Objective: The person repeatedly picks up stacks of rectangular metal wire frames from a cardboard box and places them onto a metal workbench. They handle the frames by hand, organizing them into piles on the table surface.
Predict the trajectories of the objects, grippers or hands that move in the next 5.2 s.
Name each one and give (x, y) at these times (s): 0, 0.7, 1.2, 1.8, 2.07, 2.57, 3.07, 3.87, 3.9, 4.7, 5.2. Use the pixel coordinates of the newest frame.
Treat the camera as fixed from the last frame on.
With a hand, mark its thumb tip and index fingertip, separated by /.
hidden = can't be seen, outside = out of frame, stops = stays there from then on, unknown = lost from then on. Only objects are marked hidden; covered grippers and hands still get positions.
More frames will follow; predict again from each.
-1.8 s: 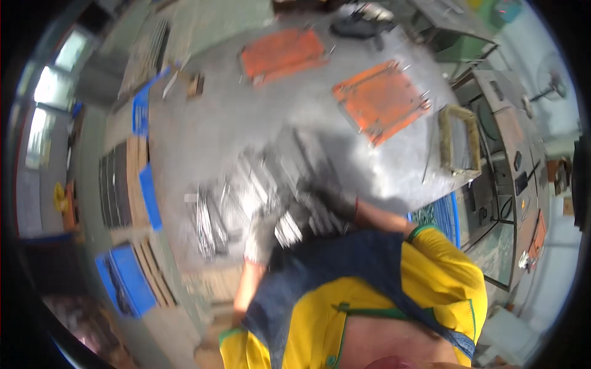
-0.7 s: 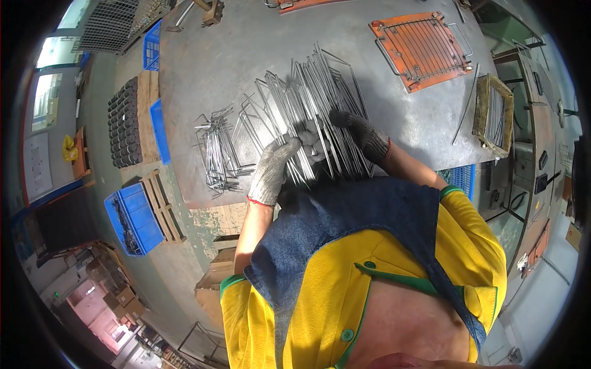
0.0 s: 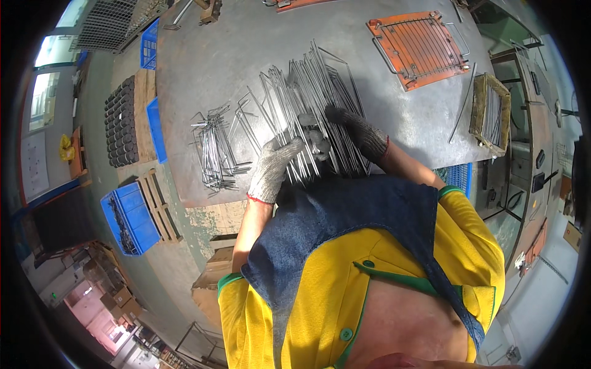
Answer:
left hand: (304, 140)/(309, 130) (301, 138)/(302, 138) (301, 141)/(302, 136) (295, 144)/(295, 137) (297, 144)/(297, 138) (304, 143)/(305, 140) (293, 145)/(299, 145) (294, 150)/(299, 145) (294, 150)/(299, 145) (305, 150)/(305, 148) (302, 146)/(304, 152)
right hand: (329, 111)/(311, 119) (326, 109)/(309, 121) (324, 110)/(309, 115) (328, 110)/(310, 118) (323, 110)/(305, 121) (325, 112)/(310, 112) (321, 106)/(304, 109) (320, 105)/(300, 114) (320, 106)/(300, 114) (324, 108)/(308, 112) (321, 107)/(307, 110)

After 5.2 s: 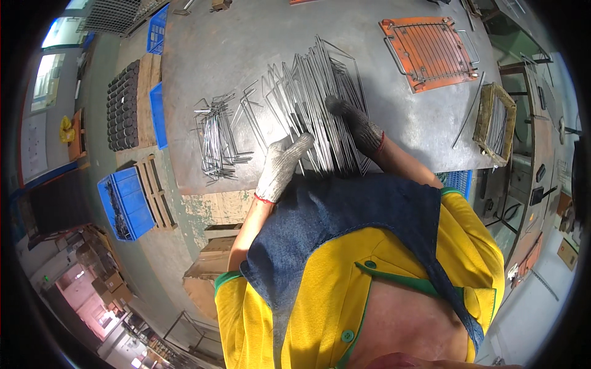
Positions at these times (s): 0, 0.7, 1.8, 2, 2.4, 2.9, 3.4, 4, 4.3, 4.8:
stack of rectangular wire frames: (317, 107) (320, 106) (319, 106) (317, 104) (320, 90) (264, 51) outside (226, 4) stops
left hand: (307, 138)/(309, 145) (317, 147)/(319, 144) (343, 149)/(338, 147) (319, 150)/(319, 139) (243, 124)/(285, 121) (225, 41)/(217, 22) outside (163, 51)/(167, 53) (168, 128)/(172, 125) (242, 239)/(250, 235)
right hand: (329, 100)/(315, 102) (331, 104)/(316, 107) (328, 93)/(304, 101) (332, 81)/(304, 90) (328, 95)/(316, 98) (308, 77)/(299, 76) outside outside outside (266, 168)/(271, 167)

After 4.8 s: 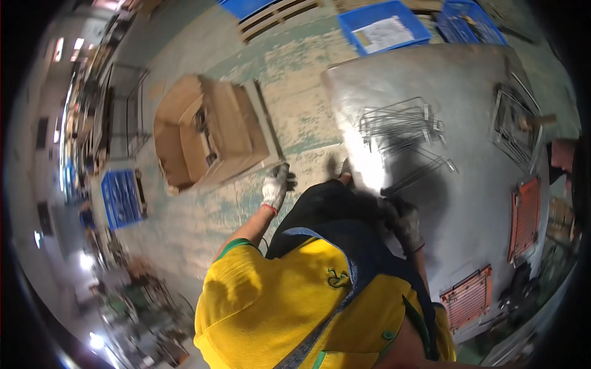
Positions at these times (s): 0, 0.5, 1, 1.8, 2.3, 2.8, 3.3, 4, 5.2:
stack of rectangular wire frames: hidden (219, 164) (219, 164) (219, 164) (225, 170) (205, 172) (179, 165) (168, 162) (158, 193)
left hand: (284, 164)/(289, 167) (249, 204)/(254, 205) (209, 203)/(213, 203) (222, 173)/(224, 169) (233, 179)/(237, 180) (213, 183)/(216, 183) (187, 178)/(189, 177) (192, 188)/(196, 185) (165, 200)/(171, 201)
right hand: (387, 204)/(384, 203) (300, 198)/(304, 192) (228, 170)/(232, 167) (212, 147)/(209, 145) (206, 149)/(201, 147) (214, 144)/(212, 141) (195, 152)/(195, 167) (157, 171)/(158, 179) (197, 173)/(200, 168)

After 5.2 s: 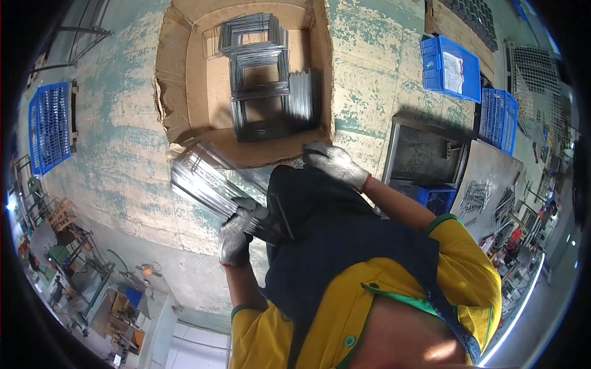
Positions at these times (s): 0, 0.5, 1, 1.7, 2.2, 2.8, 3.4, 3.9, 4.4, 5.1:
stack of rectangular wire frames: (229, 194) (227, 187) (220, 189) (228, 210) (234, 222) (226, 199) (233, 199) (239, 169) (370, 138) (455, 250)
stack of rectangular wire frames: (261, 115) (261, 115) (261, 115) (269, 120) (269, 121) (266, 114) (264, 106) (313, 75) (370, 168) (453, 272)
left hand: (242, 206)/(245, 203) (249, 215)/(252, 213) (230, 224)/(233, 234) (230, 234)/(235, 244) (234, 249)/(245, 259) (227, 233)/(234, 242) (244, 236)/(249, 236) (240, 169)/(258, 159) (380, 166)/(379, 170) (454, 262)/(452, 260)
right hand: (310, 160)/(306, 147) (295, 123)/(303, 128) (274, 118)/(283, 120) (269, 141)/(277, 136) (267, 139)/(280, 137) (262, 140)/(276, 140) (271, 116)/(279, 119) (320, 109)/(304, 106) (363, 193)/(361, 178) (455, 283)/(456, 273)

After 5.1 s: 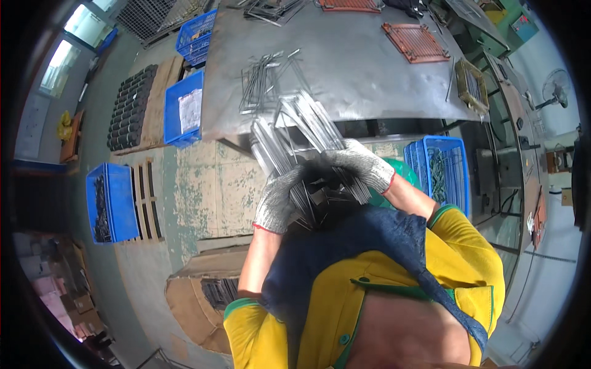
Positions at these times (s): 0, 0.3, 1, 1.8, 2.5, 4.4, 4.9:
stack of rectangular wire frames: (284, 171) (301, 116) (230, 30) (351, 43) (348, 45) (351, 41) (352, 40)
stack of rectangular wire frames: (323, 143) (345, 93) (383, 79) (370, 49) (366, 49) (364, 45) (366, 44)
left hand: (298, 167)/(304, 157) (307, 128)/(314, 123) (234, 18)/(251, 12) (353, 37)/(350, 40) (354, 38)/(353, 44) (358, 40)/(357, 46) (359, 37)/(363, 42)
right hand: (325, 155)/(314, 152) (342, 96)/(331, 96) (386, 67)/(376, 64) (361, 45)/(354, 52) (366, 54)/(362, 65) (365, 48)/(363, 63) (372, 50)/(367, 62)

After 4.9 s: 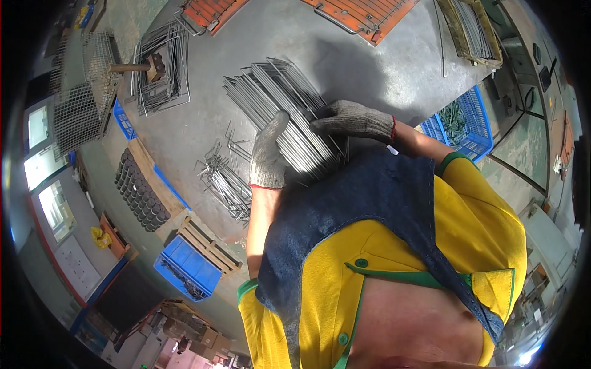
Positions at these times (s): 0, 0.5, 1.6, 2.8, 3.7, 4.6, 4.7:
stack of rectangular wire frames: (297, 107) (304, 105) (301, 104) (306, 100) (306, 98) (305, 104) (314, 97)

